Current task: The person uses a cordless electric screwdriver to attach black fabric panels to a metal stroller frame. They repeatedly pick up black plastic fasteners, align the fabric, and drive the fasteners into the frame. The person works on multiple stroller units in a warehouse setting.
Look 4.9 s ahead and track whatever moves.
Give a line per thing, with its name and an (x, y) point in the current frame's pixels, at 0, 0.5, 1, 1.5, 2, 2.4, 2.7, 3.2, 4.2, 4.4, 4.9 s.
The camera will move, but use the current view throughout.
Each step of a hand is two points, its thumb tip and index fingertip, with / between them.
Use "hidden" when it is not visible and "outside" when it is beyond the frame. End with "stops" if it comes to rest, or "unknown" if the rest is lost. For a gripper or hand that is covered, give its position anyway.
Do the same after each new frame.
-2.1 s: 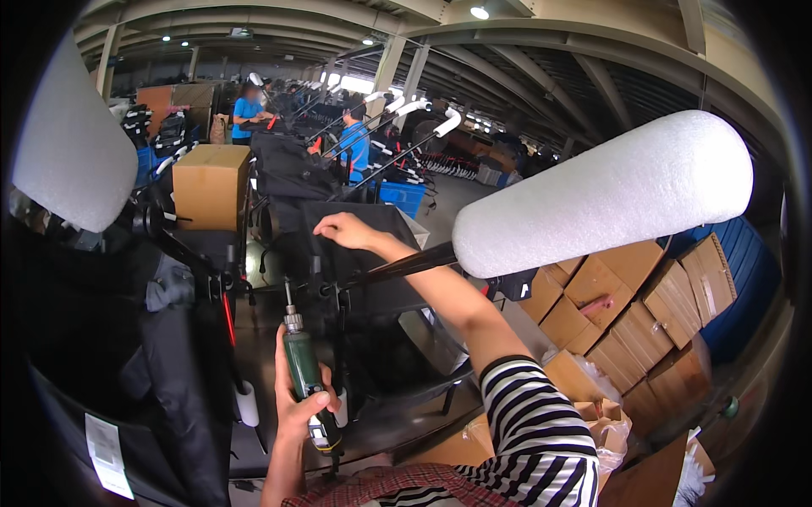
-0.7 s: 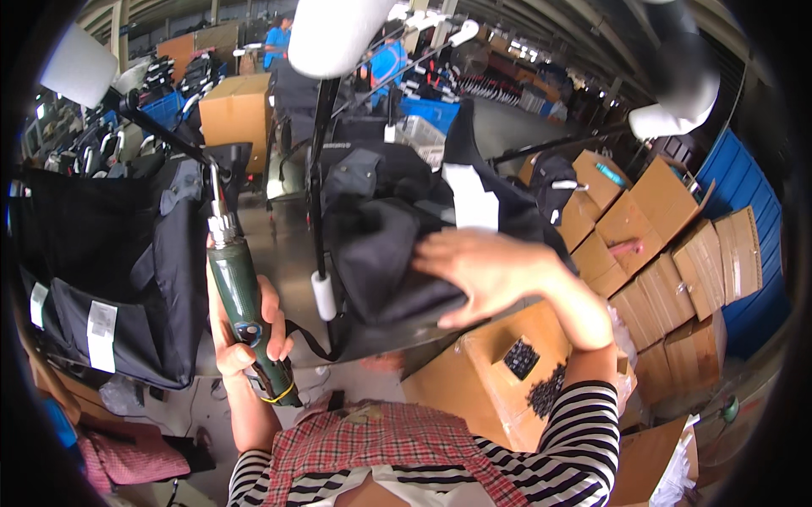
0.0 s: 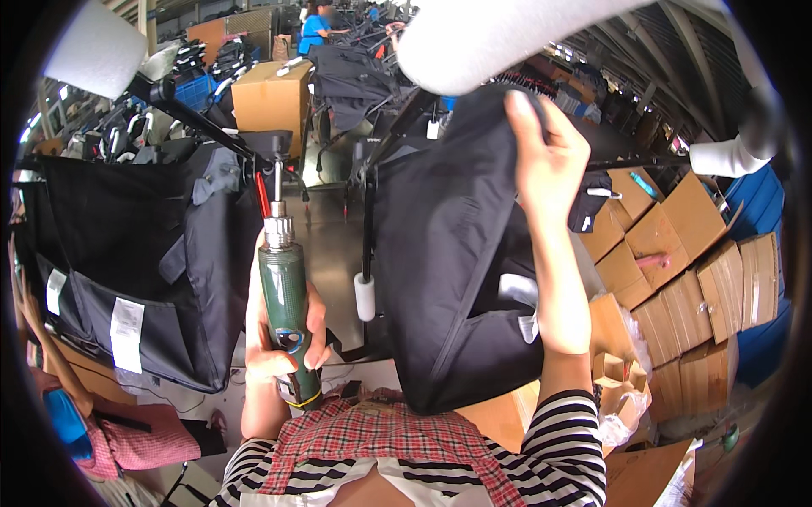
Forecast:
green electric screwdriver: (285, 298) (301, 281) (333, 273) (369, 281) (399, 281) (406, 281) (424, 336) (406, 333) (453, 350) (434, 347) (400, 356)
black fabric stroller with metal frame: (457, 260) (459, 249) (456, 251) (467, 254) (475, 258) (476, 262) (470, 272) stops
small black plastic fastener: (278, 144) (301, 144) (354, 137) (427, 137) (433, 125) hidden hidden hidden hidden hidden hidden
small black plastic fastener: hidden hidden hidden hidden hidden hidden hidden hidden (545, 252) (515, 242) (494, 254)
left hand: (295, 363)/(276, 233) (309, 342)/(288, 218) (348, 347)/(321, 206) (375, 380)/(371, 211) (420, 360)/(391, 207) (423, 352)/(391, 202) (401, 419)/(434, 271) (376, 408)/(425, 333) (447, 431)/(462, 295) (433, 433)/(443, 290) (384, 438)/(420, 291)
right hand: (509, 107)/(503, 113) (472, 80)/(465, 63) (394, 130)/(395, 104) (436, 124)/(434, 99) (444, 134)/(440, 97) (443, 136)/(436, 95) (520, 161)/(519, 132) (556, 363)/(556, 361) (540, 262)/(548, 248) (514, 254)/(519, 237) (493, 259)/(499, 240)

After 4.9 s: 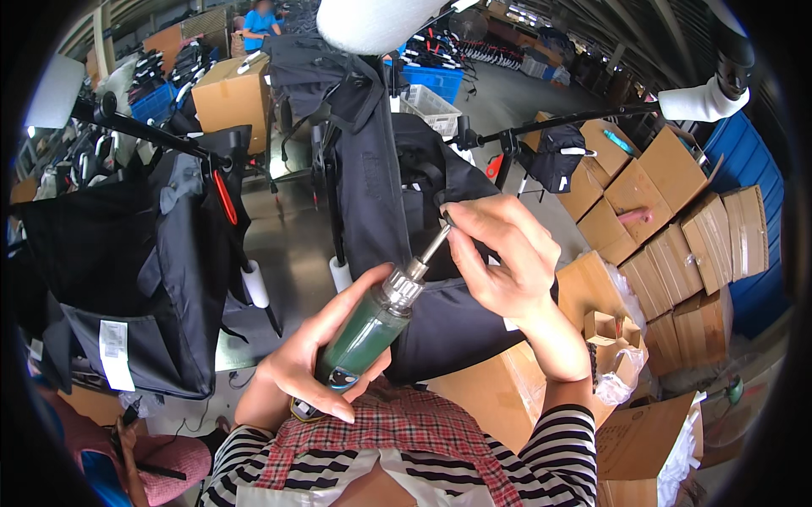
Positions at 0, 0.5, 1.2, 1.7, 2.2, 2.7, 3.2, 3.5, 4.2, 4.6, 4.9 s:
green electric screwdriver: (365, 335) (262, 274) (253, 255) (267, 238) (271, 196) (295, 166) (299, 231) (335, 255) (351, 251) (302, 319) (345, 359)
black fabric stroller with metal frame: (412, 222) (413, 229) (427, 224) (438, 215) (441, 221) (444, 234) (429, 222) (430, 229) (439, 229) (442, 226) (431, 245)
small black plastic fastener: (448, 218) (271, 106) (250, 121) (251, 94) hidden hidden hidden (349, 124) (350, 118) hidden hidden
left hand: (359, 421)/(379, 265) (265, 361)/(252, 193) (266, 320)/(239, 197) (293, 285)/(238, 181) (311, 227)/(228, 144) (338, 183)/(252, 104) (352, 286)/(266, 169) (378, 318)/(318, 198) (391, 290)/(335, 186) (319, 356)/(300, 282) (354, 379)/(367, 333)
right hand: (448, 223)/(448, 202) (338, 322)/(313, 292) (383, 121)/(386, 110) (334, 141)/(325, 114) (341, 130)/(363, 117) (370, 137)/(386, 122) (357, 120)/(355, 93) (361, 123)/(355, 95) (362, 121)/(354, 87) (489, 182)/(486, 139) (549, 213)/(546, 218)

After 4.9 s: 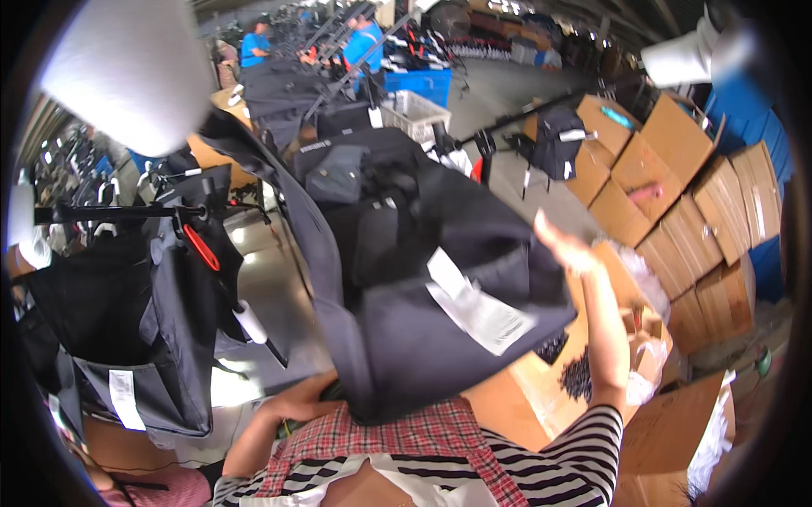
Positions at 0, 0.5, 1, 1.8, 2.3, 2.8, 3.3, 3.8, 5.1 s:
green electric screwdriver: (332, 393) (365, 304) (371, 306) (366, 283) (368, 287) (372, 285) (371, 282) (371, 270) (377, 271)
black fabric stroller with metal frame: (412, 266) (392, 236) (434, 221) (426, 201) (432, 205) (431, 203) (429, 197) (424, 197) (437, 198)
left hand: (343, 412)/(353, 365) (368, 360)/(363, 242) (376, 353)/(364, 235) (368, 334)/(365, 217) (371, 338)/(367, 217) (378, 340)/(376, 219) (379, 329)/(373, 212) (377, 319)/(374, 205) (383, 321)/(381, 207)
right hand: (536, 216)/(538, 219) (478, 260)/(461, 266) (592, 243)/(584, 236) (702, 291)/(697, 284) (494, 210)/(494, 207) (478, 208)/(481, 189) (478, 197)/(486, 180) (499, 207)/(490, 174) (486, 193)/(492, 195)

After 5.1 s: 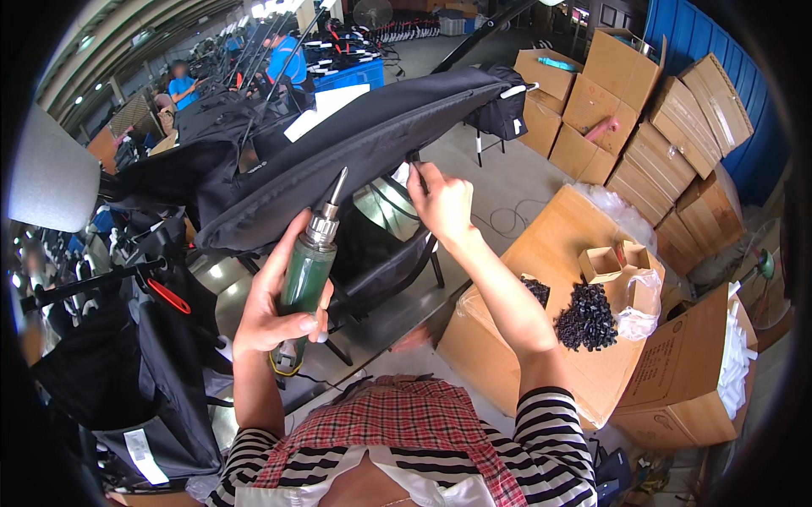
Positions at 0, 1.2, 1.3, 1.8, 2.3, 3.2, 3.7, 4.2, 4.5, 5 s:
green electric screwdriver: (307, 276) (316, 280) (318, 283) (326, 376) (333, 422) (303, 451) (313, 359) (321, 358) (322, 350) (343, 400)
black fabric stroller with metal frame: (349, 190) (348, 185) (346, 189) (368, 258) (350, 249) (169, 367) (160, 376) stops
black fabric stroller with metal frame: hidden hidden hidden hidden (237, 131) (237, 131) (237, 131) (227, 141) (242, 151) (318, 181)
left hand: (318, 322)/(301, 215) (331, 323)/(311, 216) (333, 327)/(313, 220) (344, 427)/(347, 398) (347, 426)/(326, 399) (306, 419)/(295, 395) (324, 365)/(312, 354) (336, 352)/(319, 350) (335, 352)/(322, 346) (356, 404)/(344, 381)
right hand: (412, 171)/(419, 171) (422, 156)/(443, 144) (423, 162)/(438, 151) (513, 166)/(513, 163) (431, 152)/(423, 168) (227, 253)/(233, 271) (281, 196)/(284, 205) (289, 96)/(293, 109) (258, 171)/(268, 173) (325, 285)/(340, 268)

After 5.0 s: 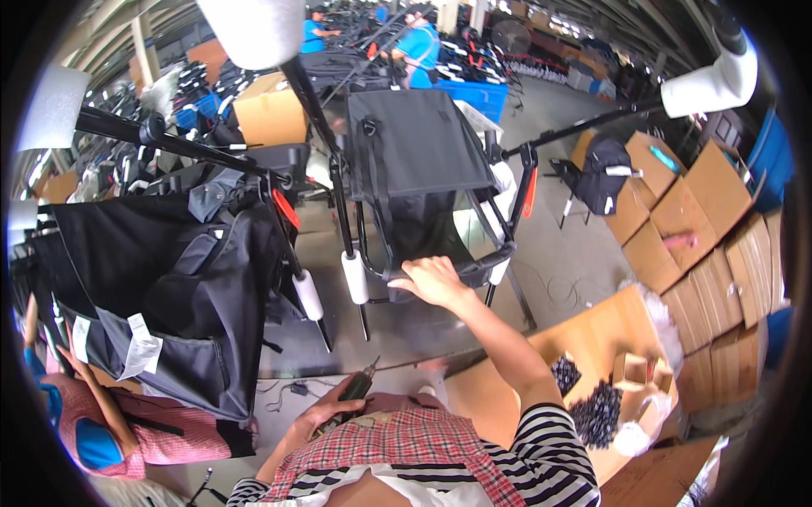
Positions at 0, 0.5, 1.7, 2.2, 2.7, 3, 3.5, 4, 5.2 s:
green electric screwdriver: (351, 393) (361, 399) (396, 398) (402, 352) (355, 345) (334, 345) (305, 319) (329, 275) (295, 342)
black fabric stroller with metal frame: (425, 184) (432, 210) (432, 210) (432, 210) (432, 210) (432, 210) (408, 189) (369, 190) (467, 289)
small black plastic fastener: hidden hidden (568, 345) (444, 263) (391, 256) (359, 251) (312, 222) (316, 187) (260, 222)
left hand: (364, 403)/(360, 376) (367, 398)/(363, 390) (412, 403)/(404, 383) (414, 404)/(406, 306) (346, 391)/(369, 301) (346, 394)/(340, 296) (315, 357)/(309, 267) (339, 297)/(324, 232) (305, 376)/(275, 285)
right hand: (392, 284)/(412, 275) (495, 353)/(504, 335) (560, 348)/(565, 344) (445, 271)/(443, 254) (403, 256)/(398, 246) (379, 244)/(369, 229) (380, 187)/(386, 185) (401, 298)/(408, 288) (501, 402)/(470, 332)

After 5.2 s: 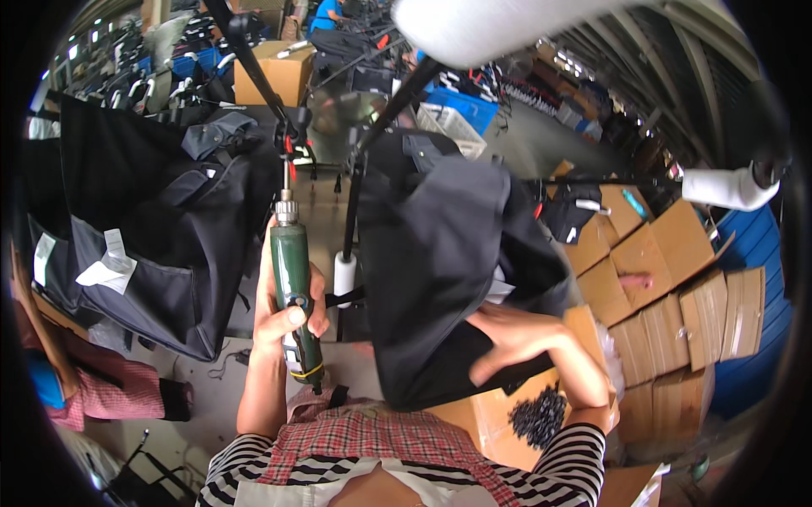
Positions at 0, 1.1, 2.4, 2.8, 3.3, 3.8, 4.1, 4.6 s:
green electric screwdriver: (292, 279) (292, 263) (370, 276) (357, 336) (385, 350) (390, 354) (399, 359) (409, 349)
black fabric stroller with metal frame: (450, 260) (433, 240) (450, 249) (440, 273) stops
small black plastic fastener: (287, 155) (304, 144) (423, 109) hidden hidden hidden hidden hidden
left hand: (302, 310)/(276, 223) (305, 311)/(282, 206) (402, 350)/(369, 191) (332, 416)/(372, 262) (367, 415)/(403, 302) (394, 417)/(392, 292) (393, 417)/(408, 299) (395, 425)/(429, 285)
right hand: (471, 370)/(447, 301) (422, 115)/(412, 80) (437, 122)/(436, 87) (534, 188)/(533, 172) (516, 369)/(519, 365) (512, 370)/(515, 364) (522, 363)/(526, 357) (529, 259)/(539, 245)

